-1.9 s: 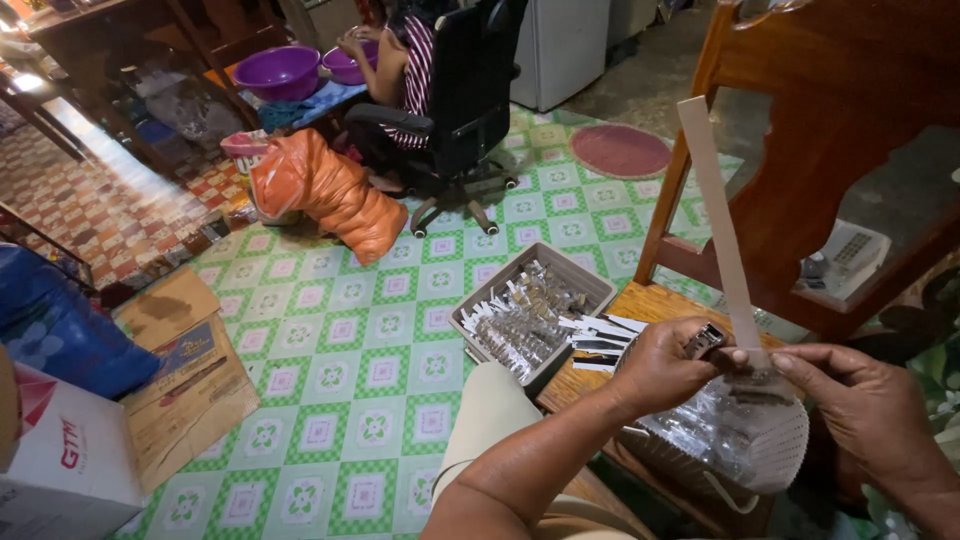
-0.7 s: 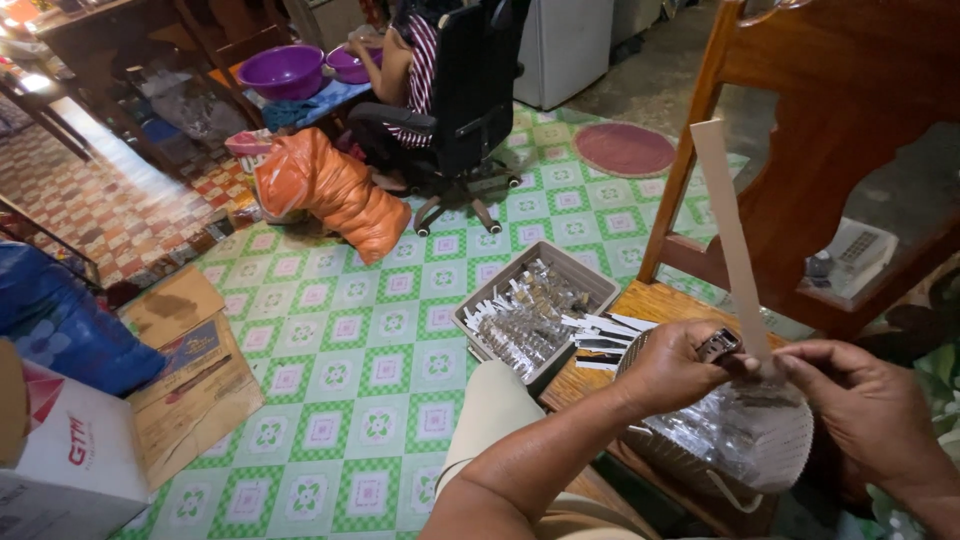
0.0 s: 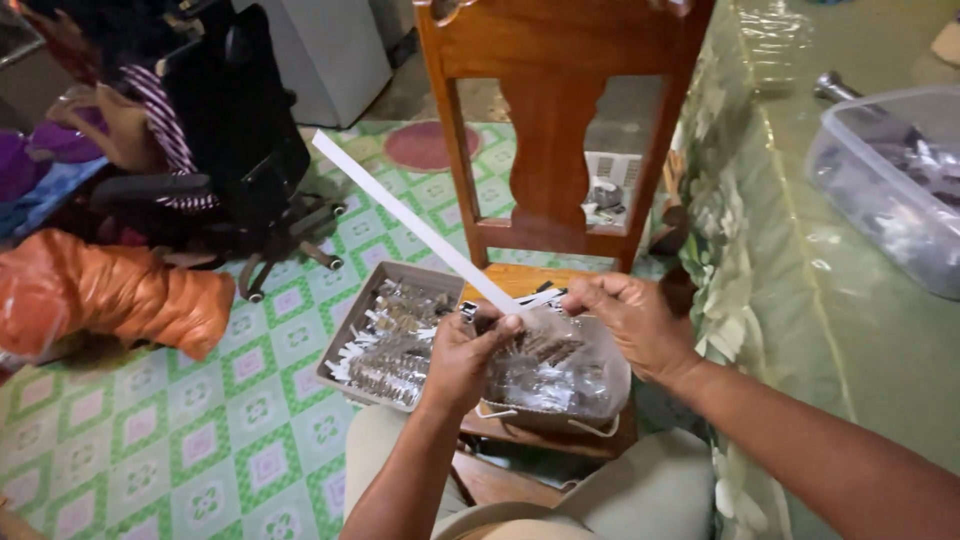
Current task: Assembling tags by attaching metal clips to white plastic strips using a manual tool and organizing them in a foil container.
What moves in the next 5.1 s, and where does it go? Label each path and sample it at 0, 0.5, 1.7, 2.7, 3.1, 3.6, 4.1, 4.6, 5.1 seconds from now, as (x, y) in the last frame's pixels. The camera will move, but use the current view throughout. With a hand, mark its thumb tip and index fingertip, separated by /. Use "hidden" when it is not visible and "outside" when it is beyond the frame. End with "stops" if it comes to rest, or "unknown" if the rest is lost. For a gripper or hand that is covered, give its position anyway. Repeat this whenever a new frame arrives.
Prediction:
long white card strip with packets attached: (427, 233) (430, 235) (438, 235) (495, 221) (503, 213) (503, 211) (481, 213) (427, 229) (386, 263)
small metal stapler: (470, 314) (474, 316) (485, 324) (464, 300) (480, 298) (472, 290) (464, 290) (471, 304) (486, 316)
left hand: (531, 323)/(520, 326) (529, 315)/(519, 328) (533, 317)/(520, 335) (474, 280)/(501, 307) (488, 299)/(469, 270) (474, 289)/(478, 275) (477, 293)/(469, 273) (499, 313)/(483, 303) (514, 322)/(502, 319)
right hand: (577, 277)/(569, 289) (555, 299)/(550, 289) (541, 329)/(542, 317) (570, 311)/(567, 312) (576, 307)/(576, 308) (577, 306)/(577, 307) (568, 315)/(564, 298) (552, 332)/(548, 323) (550, 335)/(545, 330)

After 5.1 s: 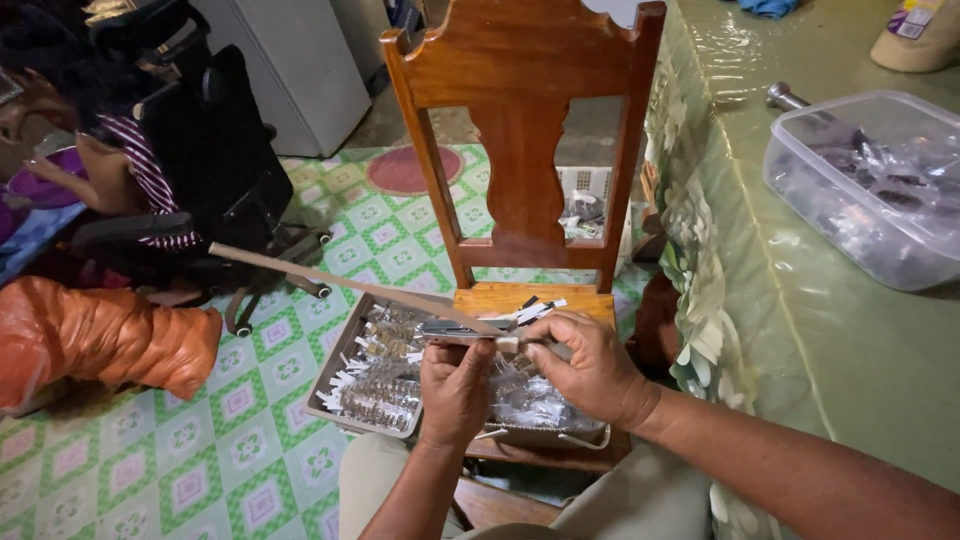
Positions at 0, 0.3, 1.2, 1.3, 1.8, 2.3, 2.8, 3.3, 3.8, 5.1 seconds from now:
long white card strip with packets attached: (365, 288) (377, 270) (388, 275) (388, 267) (435, 229) (488, 210) (486, 212) (505, 198) (501, 211) (460, 286)
small metal stapler: (465, 333) (465, 336) (475, 341) (473, 333) (435, 322) (505, 347) (507, 347) (508, 346) (464, 338) (482, 362)
small clear packet of brown pieces: hidden hidden hidden hidden hidden hidden hidden hidden (500, 344) (536, 364)
left hand: (493, 338)/(481, 335) (482, 347)/(475, 348) (497, 350)/(498, 336) (492, 345)/(486, 331) (447, 318)/(436, 304) (528, 364)/(526, 357) (530, 374)/(542, 362) (533, 360)/(530, 351) (499, 354)/(498, 339) (522, 363)/(531, 347)
right hand: (528, 348)/(523, 343) (528, 353)/(519, 345) (510, 358)/(515, 335) (514, 358)/(517, 333) (538, 330)/(534, 305) (551, 309)/(549, 285) (548, 310)/(548, 286) (563, 300)/(564, 277) (577, 300)/(559, 295) (555, 347)/(547, 345)

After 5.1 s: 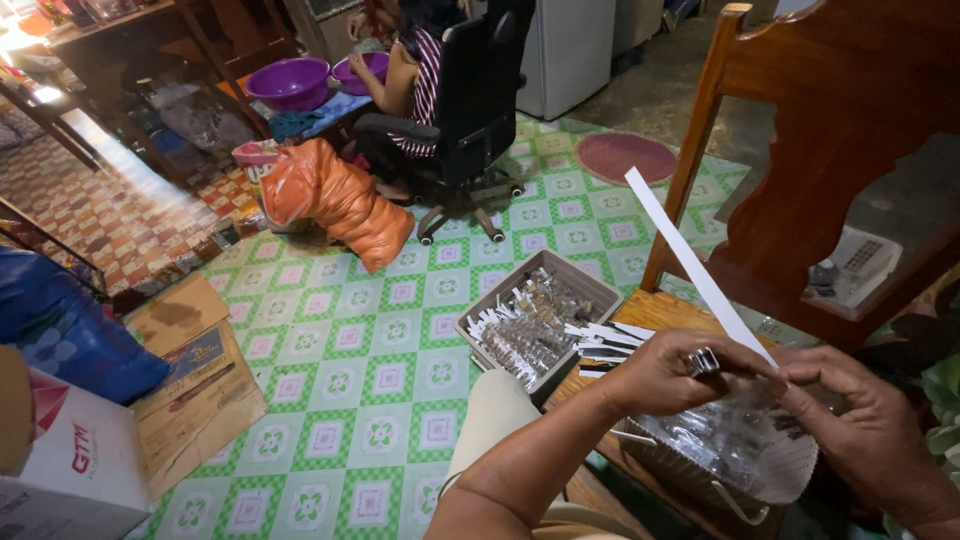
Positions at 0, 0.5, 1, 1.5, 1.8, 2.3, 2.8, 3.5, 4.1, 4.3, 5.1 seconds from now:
long white card strip with packets attached: (705, 280) (714, 249) (703, 252) (698, 255) (704, 249) (708, 227) (697, 236) (645, 240) (660, 239) (657, 240) (699, 263)
small metal stapler: (701, 361) (703, 369) (718, 367) (719, 367) (711, 362) (648, 324) (664, 317) (668, 322) (685, 337) (684, 343) (706, 358)
small clear packet of brown pieces: (754, 393) (762, 391) (757, 389) (759, 389) (764, 387) (729, 368) (742, 372) (737, 374) (747, 393) (723, 384) (756, 408)
left hand: (749, 384)/(768, 373) (753, 395)/(760, 378) (739, 386)/(757, 362) (743, 384)/(756, 362) (747, 379)/(745, 365) (694, 338)/(695, 326) (723, 335)/(718, 322) (723, 344)/(710, 344) (754, 359)/(722, 368) (734, 363)/(708, 365) (750, 374)/(736, 370)
right hand: (779, 389)/(768, 382) (783, 381)/(779, 368) (775, 384)/(772, 371) (774, 383)/(773, 372) (783, 378)/(780, 373) (780, 372)/(777, 326) (774, 368)/(780, 309) (774, 371)/(769, 316) (748, 373)/(740, 364) (739, 378)/(737, 366) (760, 390)/(754, 392)

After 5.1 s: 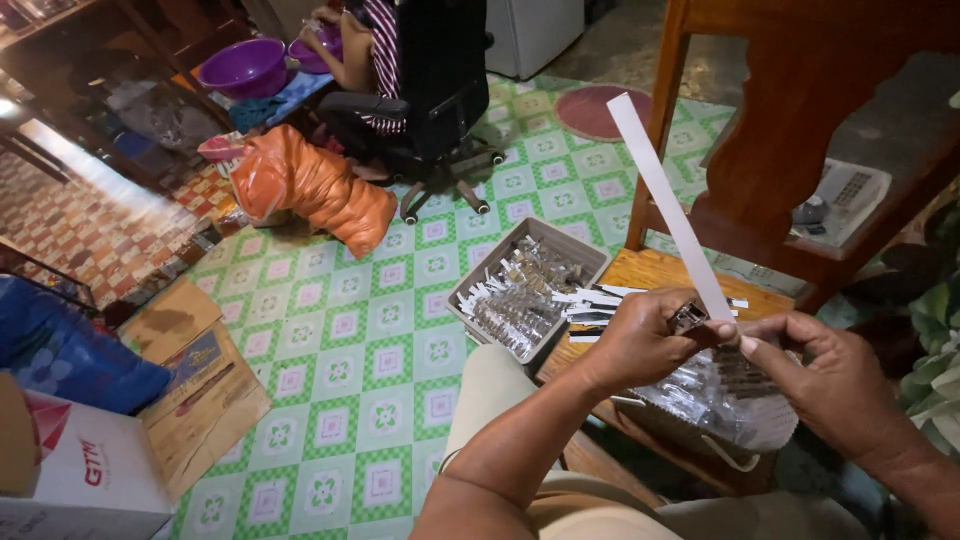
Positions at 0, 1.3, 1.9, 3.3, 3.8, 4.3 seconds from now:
long white card strip with packets attached: (675, 218) (698, 208) (697, 205) (622, 204) (604, 213) (614, 208)
small metal stapler: (687, 316) (626, 290) (615, 247) (663, 290) stops
small clear packet of brown pieces: (741, 361) (762, 349) (760, 348) (722, 338) stops
left hand: (731, 329)/(718, 326) (609, 243)/(620, 255) (601, 236)/(616, 241) (682, 311)/(672, 297) stops
right hand: (745, 342)/(740, 344) (764, 329)/(760, 325) (765, 328)/(759, 324) (741, 327)/(737, 320) (737, 330)/(733, 323) (733, 333)/(730, 324)

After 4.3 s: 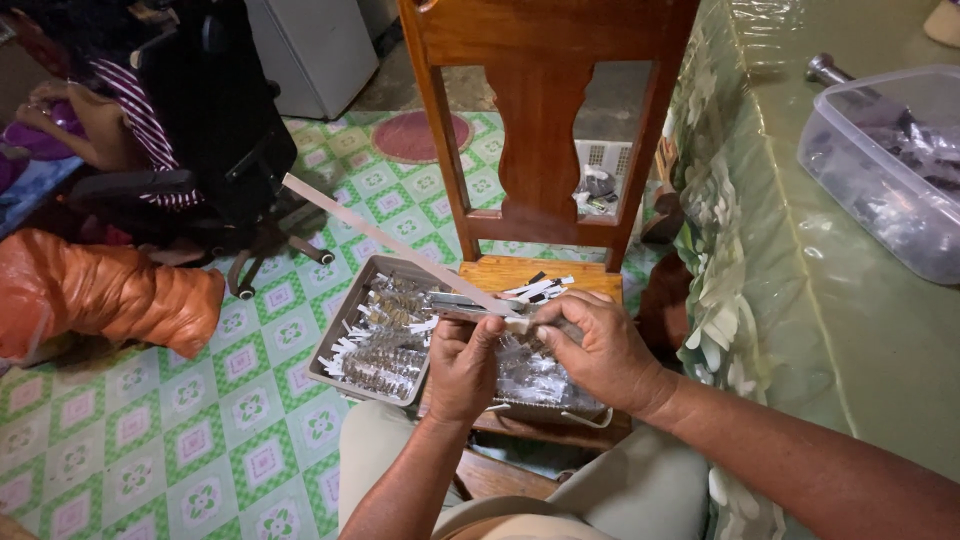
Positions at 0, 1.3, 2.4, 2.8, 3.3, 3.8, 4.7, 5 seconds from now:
long white card strip with packets attached: (402, 249) (451, 216) (497, 183) (488, 182) (485, 182) (481, 181) (502, 181) (502, 184)
small metal stapler: (477, 309) (444, 291) (509, 341) hidden hidden hidden (484, 316) (475, 310)
small clear packet of brown pieces: (530, 339) (551, 324) (579, 308) (576, 308) (576, 308) (573, 307) hidden hidden
left hand: (494, 320)/(484, 316) (459, 296)/(461, 296) (508, 359)/(505, 347) (508, 362)/(506, 360) (508, 358)/(505, 352) (506, 358)/(503, 355) (516, 330)/(513, 321) (518, 315)/(511, 306)
right hand: (538, 330)/(533, 323) (542, 319)/(540, 288) (567, 290)/(572, 269) (566, 289)/(568, 270) (567, 288)/(567, 270) (565, 290)/(566, 273) (587, 287)/(562, 285) (569, 296)/(549, 289)

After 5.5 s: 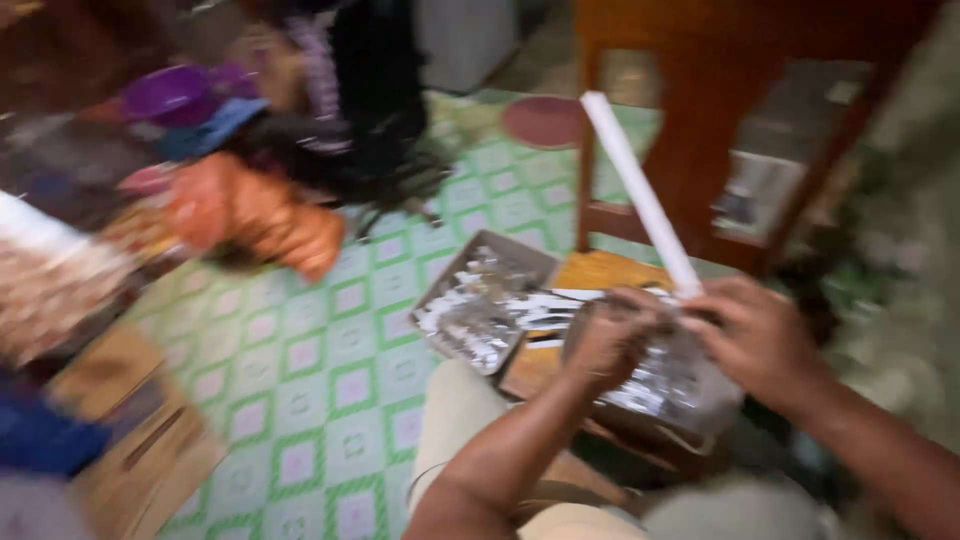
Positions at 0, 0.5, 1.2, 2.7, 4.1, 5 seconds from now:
long white card strip with packets attached: (645, 202) (646, 219) (624, 232) (630, 225) (606, 215) (605, 221)
small metal stapler: (618, 305) (590, 284) (647, 325) (632, 303) (620, 288) (620, 295)
small clear packet of brown pieces: (665, 322) (660, 314) (681, 327) (691, 326) (683, 330) (684, 329)
left hand: (665, 319)/(656, 315) (628, 292)/(629, 284) (660, 328)/(666, 312) (670, 317)/(664, 312) (666, 309)/(653, 307) (665, 312)/(651, 313)
right hand: (687, 322)/(684, 307) (706, 326)/(696, 314) (699, 334)/(697, 322) (708, 316)/(694, 300) (696, 321)/(675, 307) (705, 301)/(684, 297)

